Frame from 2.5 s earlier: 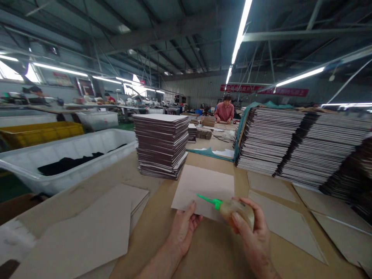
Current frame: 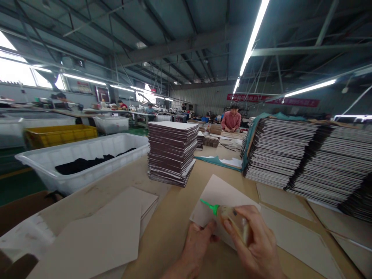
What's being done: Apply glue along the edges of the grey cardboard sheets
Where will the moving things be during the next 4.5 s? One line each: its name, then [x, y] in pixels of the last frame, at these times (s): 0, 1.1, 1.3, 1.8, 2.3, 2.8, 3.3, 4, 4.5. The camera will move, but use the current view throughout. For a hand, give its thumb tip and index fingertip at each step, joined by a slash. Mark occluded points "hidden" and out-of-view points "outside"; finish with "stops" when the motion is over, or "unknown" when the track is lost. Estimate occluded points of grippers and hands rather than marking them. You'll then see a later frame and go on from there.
glue bottle with green nozzle: [231, 222] [233, 221] [248, 201] [254, 198] [248, 204] [259, 204] [268, 210] [290, 223] [305, 232]
left hand: [215, 220]/[217, 215] [213, 219]/[214, 213] [214, 220]/[214, 214] [215, 222]/[215, 218] [215, 222]/[213, 216] [215, 221]/[214, 220] [215, 221]/[213, 219] [216, 221]/[212, 216] [213, 218]/[210, 217]
right hand: [230, 226]/[232, 217] [232, 216]/[235, 208] [248, 201]/[254, 194] [251, 199]/[258, 192] [247, 203]/[252, 195] [257, 203]/[263, 196] [268, 210]/[273, 204] [289, 221]/[290, 216] [301, 225]/[304, 223]

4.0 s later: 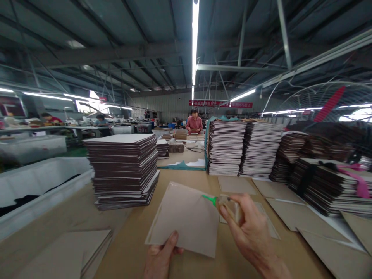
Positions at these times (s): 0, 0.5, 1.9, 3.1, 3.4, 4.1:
glue bottle with green nozzle: [229, 208] [240, 211] [244, 239] [246, 249] [247, 263] [244, 272]
grey cardboard sheet: [186, 218] [182, 217] [180, 221] [182, 222] [181, 222] [177, 222]
left hand: [177, 232]/[176, 228] [175, 231]/[174, 229] [171, 231]/[168, 229] [173, 231]/[169, 229] [173, 232]/[169, 230] [172, 232]/[168, 232]
right hand: [227, 207]/[230, 202] [236, 206]/[240, 203] [241, 236]/[245, 231] [242, 253]/[245, 242] [241, 263]/[243, 251] [242, 271]/[243, 259]

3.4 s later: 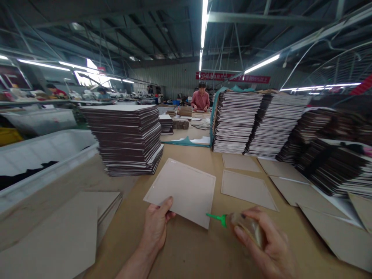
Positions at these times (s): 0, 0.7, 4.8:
glue bottle with green nozzle: [244, 229] [241, 235] hidden
grey cardboard sheet: [183, 191] [179, 191] [201, 161]
grey cardboard sheet: [55, 239] [55, 239] outside
left hand: [174, 199]/[170, 197] [174, 199]/[169, 198] [11, 252]/[49, 227]

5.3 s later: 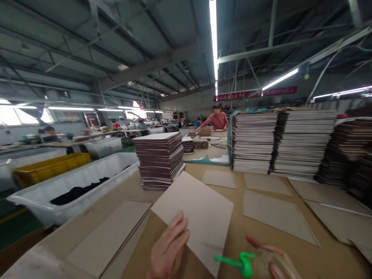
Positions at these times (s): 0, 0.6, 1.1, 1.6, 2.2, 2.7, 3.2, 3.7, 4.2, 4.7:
glue bottle with green nozzle: hidden [268, 262] [294, 254] [230, 232] [206, 227] [206, 225] [204, 237] [212, 221] [212, 217] [210, 223]
grey cardboard sheet: [195, 217] [219, 222] [203, 201] [209, 205] [209, 203] [209, 203] [208, 205] [211, 205] stops
left hand: [180, 242]/[191, 235] [184, 240]/[180, 234] [197, 216]/[197, 215] [203, 222]/[205, 220] [205, 223]/[209, 222] [205, 223]/[209, 221] [202, 225]/[207, 222] [205, 223]/[209, 219] stops

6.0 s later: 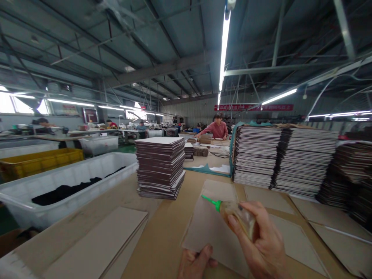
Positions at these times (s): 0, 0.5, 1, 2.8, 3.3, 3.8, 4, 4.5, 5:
glue bottle with green nozzle: [237, 218] [235, 219] [242, 217] [286, 239] [296, 244] [291, 243] [296, 245] [299, 246] [297, 249]
grey cardboard sheet: [216, 232] hidden hidden [215, 227] stops
right hand: [236, 215]/[241, 206] [234, 220]/[238, 210] [240, 217]/[244, 207] [281, 235]/[285, 230] [293, 241]/[298, 236] [289, 240]/[295, 234] [288, 240]/[295, 234] [296, 242]/[303, 237] [293, 248]/[299, 242]

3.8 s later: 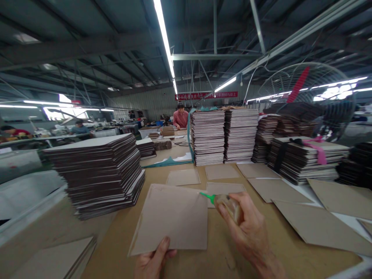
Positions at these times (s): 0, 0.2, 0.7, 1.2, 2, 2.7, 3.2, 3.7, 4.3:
glue bottle with green nozzle: [228, 208] [231, 208] [233, 207] [232, 210] [233, 234] [233, 254] [232, 250] [232, 251] [237, 251]
right hand: [226, 206]/[230, 199] [226, 206]/[231, 199] [231, 206]/[236, 199] [230, 211]/[234, 204] [231, 234]/[234, 224] [229, 250]/[230, 239] [230, 257]/[230, 245] [229, 254]/[230, 242] [232, 250]/[235, 236]

